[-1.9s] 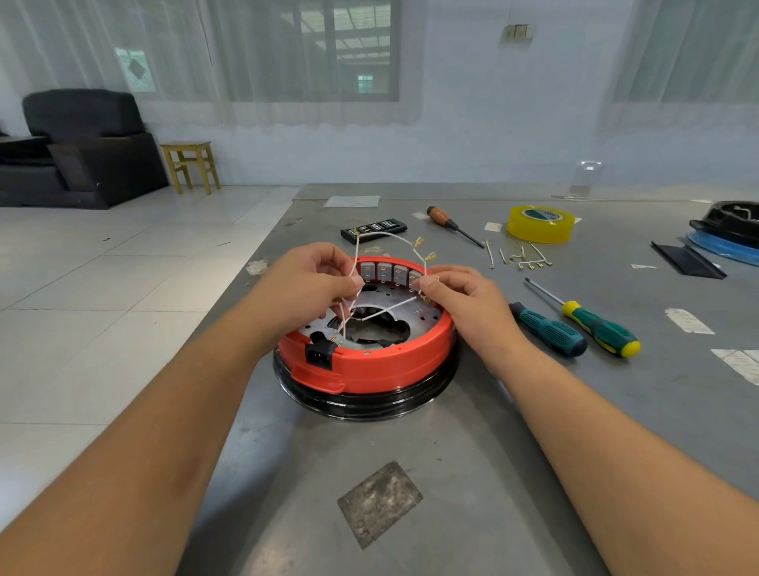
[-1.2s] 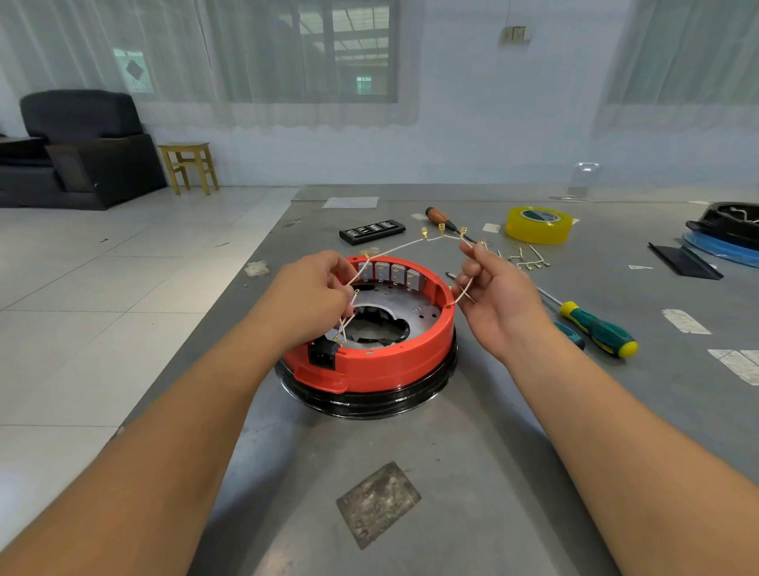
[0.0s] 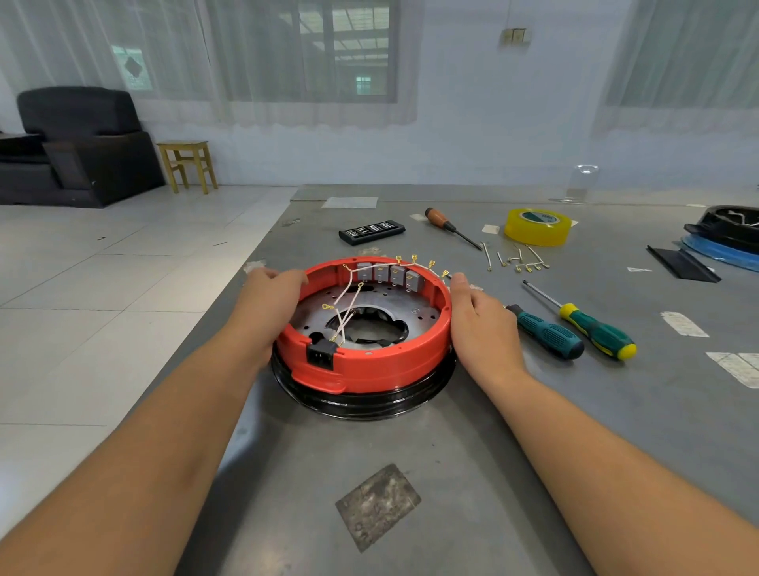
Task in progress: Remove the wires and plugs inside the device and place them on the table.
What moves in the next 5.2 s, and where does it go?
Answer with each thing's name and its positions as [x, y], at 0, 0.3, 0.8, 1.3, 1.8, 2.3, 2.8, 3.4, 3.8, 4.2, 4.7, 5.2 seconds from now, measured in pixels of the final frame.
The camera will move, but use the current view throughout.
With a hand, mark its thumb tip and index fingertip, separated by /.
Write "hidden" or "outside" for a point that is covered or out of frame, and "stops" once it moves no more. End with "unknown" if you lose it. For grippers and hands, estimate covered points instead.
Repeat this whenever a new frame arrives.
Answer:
round red and black appliance housing: [364, 333] [366, 311] [365, 289] [368, 239] [380, 217] [368, 225] [359, 224] [338, 225] [341, 228] [333, 231] [338, 231] [357, 231]
teal and black screwdriver: [536, 328] [536, 328] [536, 328] [536, 328] [536, 328] [536, 328] [536, 328] [536, 328] [503, 308] [481, 331] [471, 339] [466, 315]
left hand: [310, 279]/[299, 282] [300, 304]/[307, 284] [302, 288]/[296, 248] [309, 239]/[280, 215] [374, 276]/[380, 279] [361, 273]/[359, 279] [348, 281]/[350, 281] [335, 293]/[333, 290] [329, 294]/[324, 288] [318, 287]/[310, 284] [319, 288]/[316, 291] [334, 310]/[330, 300]
right hand: [458, 272]/[447, 319] [451, 263]/[433, 305] [448, 250]/[455, 261] [403, 285]/[413, 281] [403, 264]/[415, 264] [394, 267]/[403, 268] [394, 272]/[398, 266] [429, 312]/[436, 287] [497, 315]/[509, 314] [482, 324]/[482, 328] [466, 333]/[465, 334] [463, 311]/[460, 310]

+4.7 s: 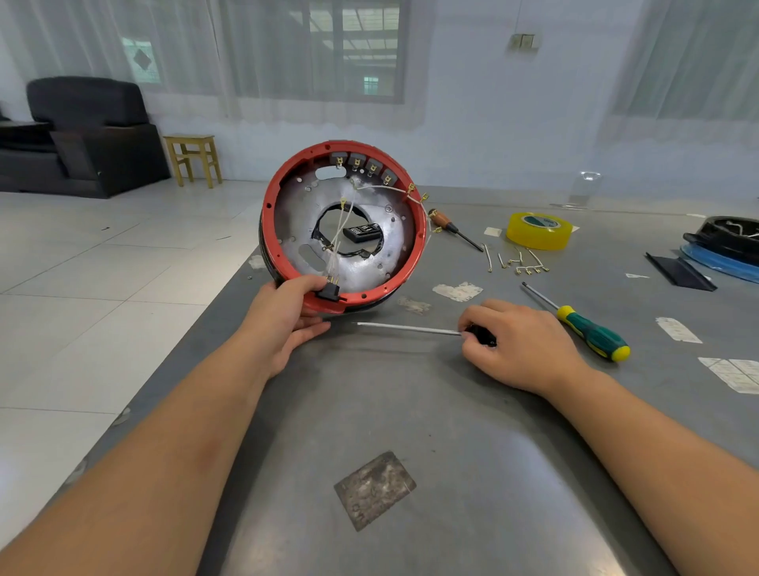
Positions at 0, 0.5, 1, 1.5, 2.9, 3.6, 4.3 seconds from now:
round red and black appliance housing: [344, 227] [361, 227] [361, 227] [355, 228] [319, 218] [336, 221] [328, 221]
teal and black screwdriver: [470, 334] [465, 310] [465, 308] [458, 311] [430, 327] [444, 314] [440, 318]
left hand: [323, 282]/[320, 285] [337, 304]/[333, 294] [340, 302]/[339, 296] [337, 302]/[340, 300] [329, 297]/[339, 296] stops
right hand: [465, 330]/[464, 331] [463, 308]/[460, 307] [465, 301]/[458, 306] [460, 305]/[456, 309] [432, 322]/[432, 327] [452, 307]/[451, 314] [445, 316]/[442, 317]

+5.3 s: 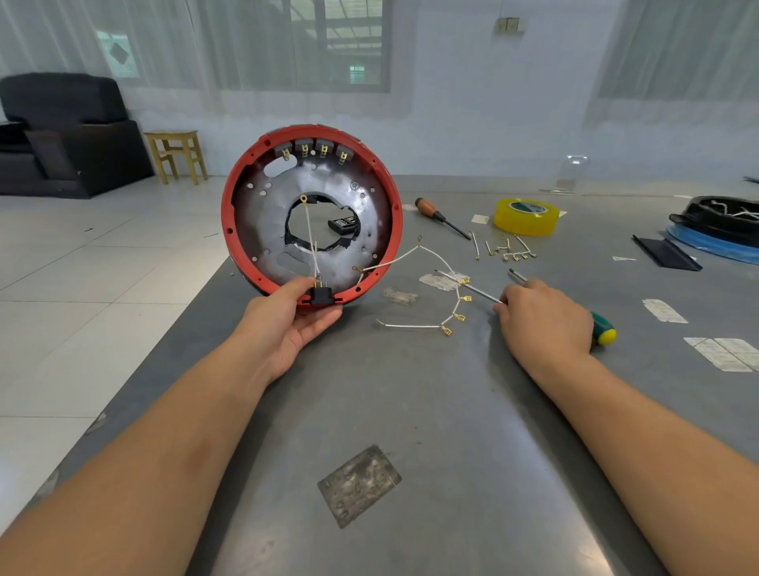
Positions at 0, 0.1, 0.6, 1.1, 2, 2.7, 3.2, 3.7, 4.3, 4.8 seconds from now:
round red and black appliance housing: [312, 216] [313, 216] [320, 219] [350, 247] [326, 285] stops
white wire with brass terminals: [452, 271] [452, 271] [433, 280] [473, 262] [420, 274] [442, 283] [451, 310] [465, 314] [499, 272] [592, 217]
left hand: [322, 285]/[321, 286] [322, 285]/[323, 287] [322, 278]/[321, 287] [319, 270]/[308, 281] [265, 249]/[264, 318] [398, 297]/[405, 320] [377, 288]/[381, 319] [412, 313]/[409, 342] [452, 271]/[456, 298] [489, 298]/[480, 277]
right hand: [500, 299]/[512, 304] [498, 302]/[509, 307] [440, 285]/[434, 293] [464, 276]/[460, 274] [421, 278]/[410, 287] [427, 301]/[422, 302] [478, 284]/[461, 294] [465, 296]/[463, 288] [484, 290]/[481, 292] [571, 237]/[570, 241]

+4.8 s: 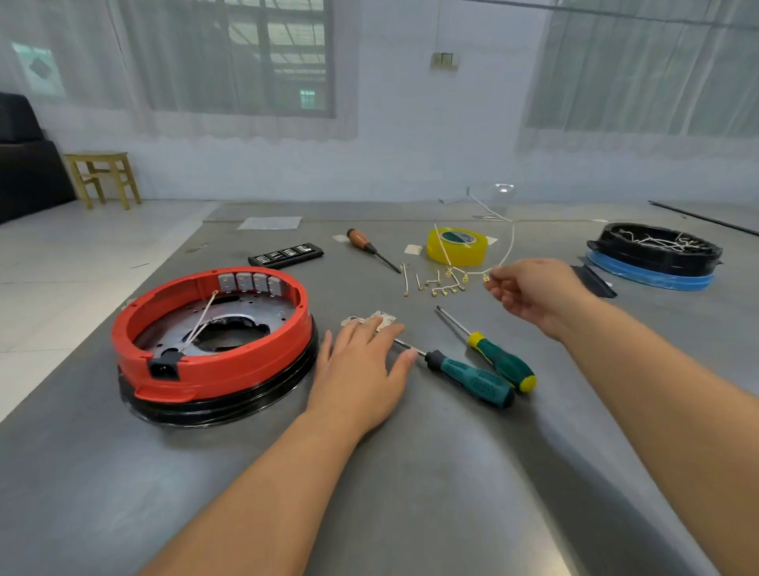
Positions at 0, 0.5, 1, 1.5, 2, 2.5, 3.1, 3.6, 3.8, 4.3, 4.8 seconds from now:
round red and black appliance housing: [215, 344] [215, 344] [215, 344] [215, 344] [215, 344] [209, 340] [214, 321] [250, 280] [250, 277] [266, 271] [268, 270]
white wire with brass terminals: [505, 258] [446, 278] [436, 279] stops
left hand: [409, 347]/[402, 321] [407, 354]/[396, 324] [407, 354]/[396, 324] [406, 356]/[397, 324] [356, 358]/[364, 340] [180, 363]/[182, 350] [136, 326]/[96, 312] [211, 321]/[201, 319] [220, 321]/[182, 312] [248, 338]/[171, 309] [245, 336]/[173, 308]
right hand: [490, 276]/[489, 279] [454, 287]/[464, 296] [456, 292]/[447, 288] [495, 282]/[482, 272] [394, 291]/[384, 284] [212, 378]/[258, 325] [230, 397]/[266, 330] [296, 352]/[293, 299] [301, 346]/[289, 310] [257, 317]/[273, 319] [278, 312]/[275, 286]

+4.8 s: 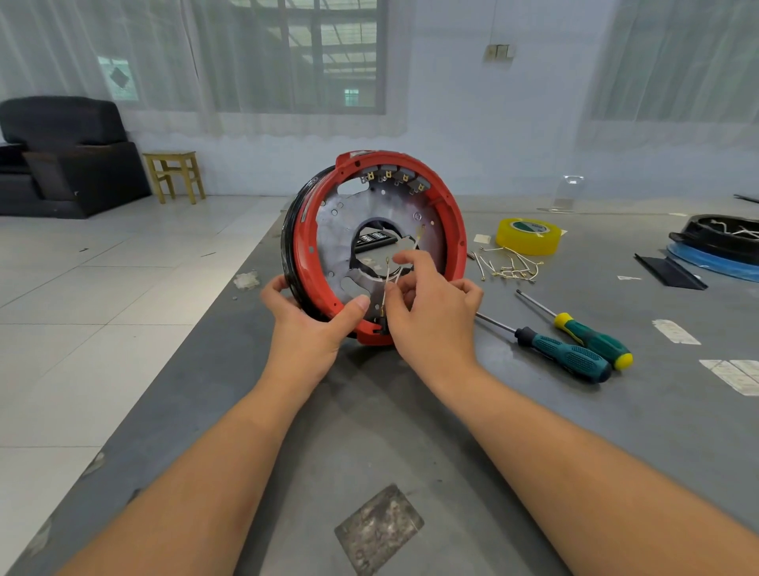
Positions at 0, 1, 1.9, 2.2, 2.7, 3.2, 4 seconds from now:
round red and black appliance housing: [375, 247] [375, 247] [362, 241] [376, 232] [364, 238] [360, 246] [347, 239]
left hand: [361, 302]/[299, 276] [362, 298]/[300, 274] [329, 286]/[295, 269] [342, 276]/[337, 306] [353, 295]/[369, 326] [350, 304]/[363, 322] [331, 293]/[343, 316]
right hand: [395, 280]/[395, 256] [390, 300]/[383, 289] [414, 293]/[422, 279] [422, 286]/[425, 279] [411, 295]/[416, 280] [405, 303]/[405, 293] [407, 314]/[413, 289]

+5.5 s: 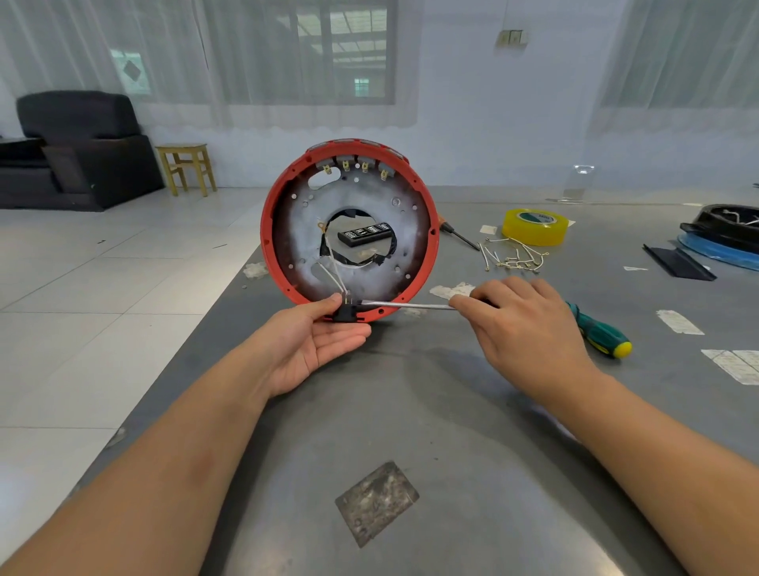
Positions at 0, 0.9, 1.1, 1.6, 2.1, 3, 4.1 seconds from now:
round red and black appliance housing: [350, 232] [363, 232] [365, 232] [370, 232] [345, 225] [354, 227] [330, 228]
teal and black screwdriver: [460, 308] [454, 315] [452, 314] [454, 315] [440, 323] [444, 323] [446, 317]
left hand: [344, 300]/[353, 311] [341, 307]/[357, 318] [342, 307]/[357, 317] [342, 307]/[357, 314] [334, 302]/[346, 307] [337, 303]/[349, 307] [326, 302]/[343, 305]
right hand: [477, 312]/[462, 302] [464, 311]/[442, 302] [466, 310]/[443, 302] [471, 315]/[453, 308] [446, 324]/[433, 315] [450, 323]/[435, 312] [453, 316]/[439, 307]

